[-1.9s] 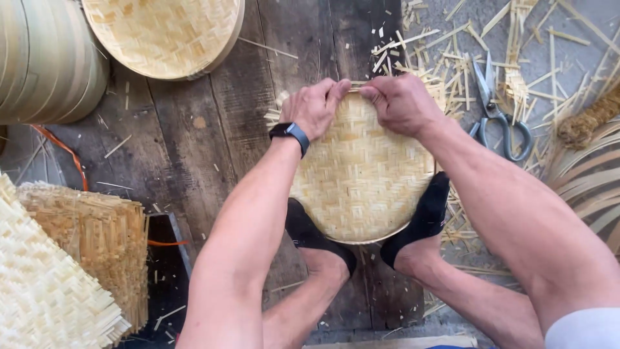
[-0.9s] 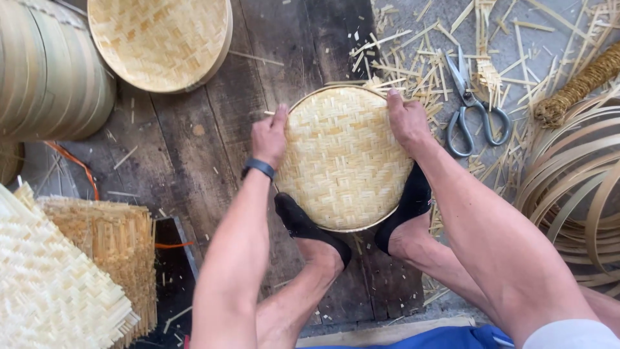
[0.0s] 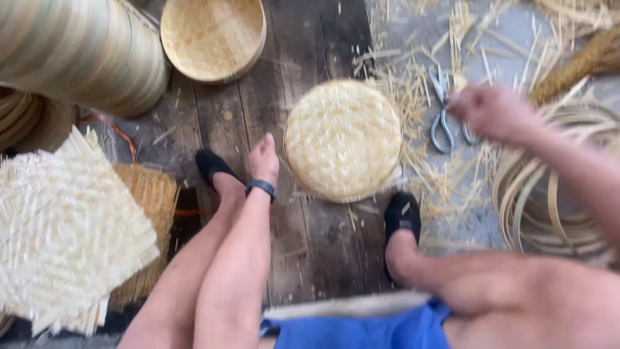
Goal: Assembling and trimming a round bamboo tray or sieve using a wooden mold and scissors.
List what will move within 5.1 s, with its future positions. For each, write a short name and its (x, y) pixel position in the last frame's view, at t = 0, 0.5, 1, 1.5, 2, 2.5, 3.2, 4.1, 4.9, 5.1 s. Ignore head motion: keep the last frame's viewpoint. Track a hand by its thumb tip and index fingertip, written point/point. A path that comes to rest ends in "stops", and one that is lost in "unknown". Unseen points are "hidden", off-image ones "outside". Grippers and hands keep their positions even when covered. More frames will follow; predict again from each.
round woven bamboo tray: (343, 141) (356, 148) (353, 187) (354, 186) (351, 169) (353, 170) (354, 177) (353, 180) stops
round wooden mold: hidden hidden (353, 185) (354, 184) (351, 169) (353, 170) (354, 177) (353, 180) stops
large metal scissors: (446, 103) (446, 103) (446, 103) (458, 148) (431, 148) (421, 133) (429, 136) (428, 144) (427, 140) (429, 137)
left hand: (269, 136)/(271, 141) (264, 167)/(277, 164) (289, 167)/(277, 167) (364, 145)/(308, 163) (388, 169)/(357, 139) (388, 175)/(359, 137) (379, 202)/(384, 158) (393, 182)/(353, 151) (390, 191)/(355, 158) (392, 199)/(361, 159)
right hand: (449, 100)/(454, 109) (453, 127)/(420, 135) (431, 161)/(428, 155) (454, 187)/(463, 179) (424, 176)/(443, 162) (418, 154)/(443, 145) (426, 159)/(451, 143) (425, 171)/(448, 156) (435, 158)/(445, 155) (430, 156)/(450, 142)

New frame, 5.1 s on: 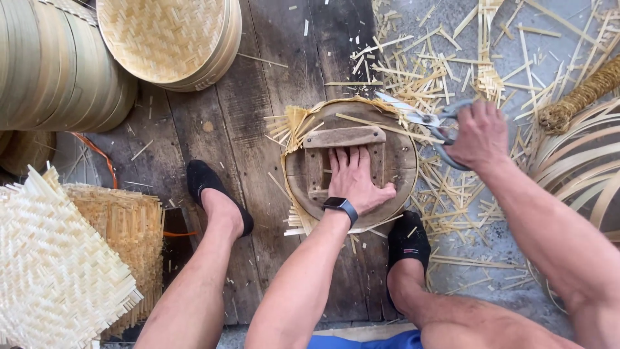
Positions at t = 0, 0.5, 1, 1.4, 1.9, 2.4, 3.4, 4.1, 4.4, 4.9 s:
large metal scissors: (432, 121) (419, 113) (404, 113) (417, 119) (406, 111) (396, 105) (396, 108) (416, 116) (404, 114) (405, 114)
left hand: (391, 186)/(359, 139) (381, 201)/(365, 147) (394, 145)/(327, 136) (390, 164)/(339, 126) (384, 185)/(356, 128) (372, 201)/(372, 142) (393, 181)/(348, 138) (367, 217)/(365, 156) (362, 219)/(363, 159) (349, 223)/(365, 167)
right hand: (440, 132)/(466, 116) (415, 127)/(446, 102) (404, 127)/(431, 118) (423, 131)/(446, 112) (415, 122)/(440, 100) (422, 121)/(432, 96) (414, 119)/(431, 101) (442, 129)/(463, 121) (426, 127)/(446, 120) (425, 122)/(440, 119)

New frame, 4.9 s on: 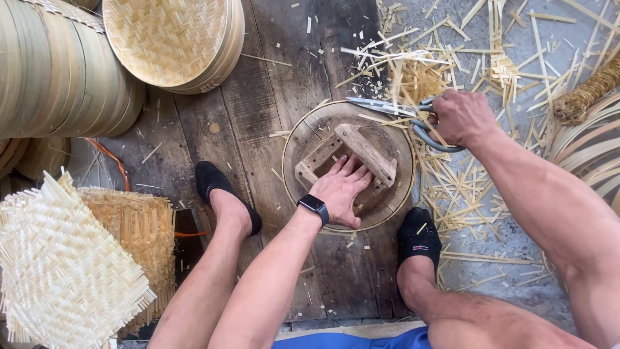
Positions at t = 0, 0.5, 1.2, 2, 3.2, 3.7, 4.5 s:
round woven bamboo tray: (349, 166) (357, 164) (357, 162) (356, 154) (282, 124) (336, 144) (242, 20)
round wooden mold: (349, 166) (356, 166) (356, 166) (356, 155) (429, 182) (392, 167) (346, 147)
large metal scissors: (411, 113) (490, 99) stops
left hand: (355, 224)/(371, 168) (375, 93)/(370, 92) (332, 74)/(322, 98) (328, 213)/(322, 207) (219, 148)/(231, 129) (259, 106)/(268, 112) (245, 101)/(258, 95)
right hand: (431, 121)/(447, 117) (444, 145)/(456, 133) (412, 165)/(423, 159) (412, 183)/(415, 182) (476, 160)/(440, 140) (447, 179)/(413, 183) (419, 197)/(413, 204)

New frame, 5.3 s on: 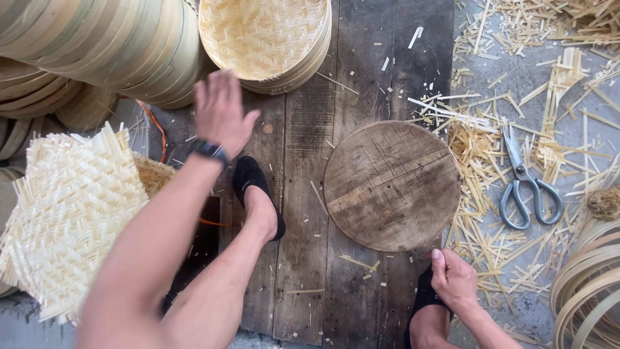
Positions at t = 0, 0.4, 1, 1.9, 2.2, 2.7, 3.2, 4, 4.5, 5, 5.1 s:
woven bamboo mat: (74, 218) (73, 213) (415, 197) (405, 191) (462, 217) (404, 182) (384, 169) (388, 167) (401, 183) stops
thin bamboo hoop: hidden hidden hidden hidden hidden hidden hidden hidden outside (546, 336) (534, 337)
left hand: (258, 110)/(229, 67) (265, 201)/(258, 189) (359, 276)/(376, 242) (330, 186)/(320, 185) (429, 282)/(429, 272) (337, 182)/(329, 174) (329, 171)/(322, 162) (336, 170)/(322, 158) (419, 140)/(452, 139) (403, 204)/(422, 265) (410, 211)/(417, 268)
right hand: (435, 251)/(431, 257) (436, 248)/(439, 259) (532, 218)/(485, 201) (394, 226)/(397, 192) (396, 228)/(399, 200) (404, 227)/(410, 191) outside outside outside (437, 254)/(504, 233) (425, 253)/(488, 234)

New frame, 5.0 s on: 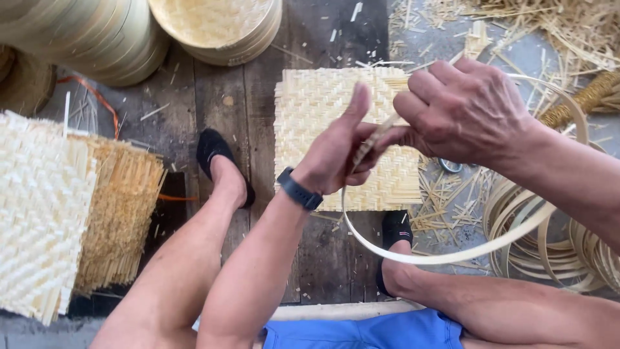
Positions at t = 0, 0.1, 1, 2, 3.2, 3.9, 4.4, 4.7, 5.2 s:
woven bamboo mat: (344, 139) (344, 139) (344, 139) (344, 139) (344, 139) (344, 139) (360, 113) (356, 105) (356, 128)
thin bamboo hoop: (465, 170) (459, 175) (405, 104) (344, 125) (348, 132) (345, 134) (357, 121) (352, 122) (354, 135)
left hand: (350, 90)/(373, 151) (356, 90)/(369, 157) (310, 94)/(343, 106) (274, 128)/(270, 117) (285, 151)/(278, 142) (281, 138)/(279, 140) (354, 58)/(353, 51) (347, 57)/(346, 53) (345, 59)/(332, 80)
right hand: (383, 139)/(427, 108) (374, 146)/(417, 115) (470, 23)/(466, 42) (409, 121)/(412, 111) (412, 131)/(416, 128) (406, 129)/(409, 126) (323, 186)/(330, 145) (340, 124)/(342, 105) (358, 62)/(362, 75)

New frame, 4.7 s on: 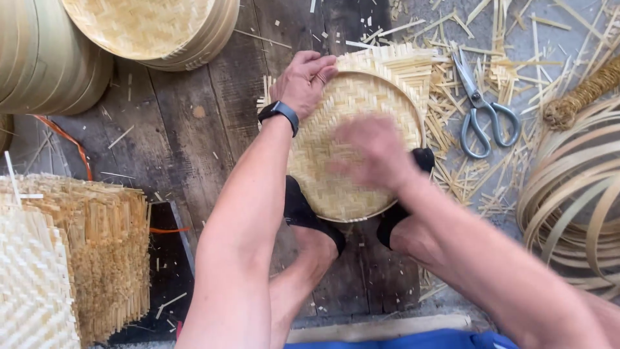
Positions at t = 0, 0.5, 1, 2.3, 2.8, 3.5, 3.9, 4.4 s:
round wooden mold: hidden hidden hidden hidden (362, 128) (349, 179) (342, 171) (341, 171)
large metal scissors: (478, 101) (478, 101) (478, 101) (478, 101) (478, 101) (457, 121) (450, 182) (420, 143)
woven bamboo mat: (351, 138) (355, 155) (351, 162) (337, 171) (367, 159) (353, 181) (346, 172) (344, 173)
thin bamboo hoop: (351, 145) (355, 157) (351, 163) (337, 172) (366, 165) (353, 181) (346, 172) (344, 173)
left hand: (336, 72)/(334, 64) (334, 67)/(322, 92) (315, 73)/(308, 81) (255, 165)/(259, 169) (204, 152)/(240, 124) (377, 144)/(308, 145) (381, 178)/(360, 141) (379, 181)/(361, 139)
right hand: (334, 165)/(335, 139) (351, 72)/(358, 86) (391, 89)/(402, 107) (417, 163)/(421, 163) (514, 104)/(455, 118) (461, 159)/(487, 140) (439, 193)/(459, 190) (437, 162)/(449, 163)

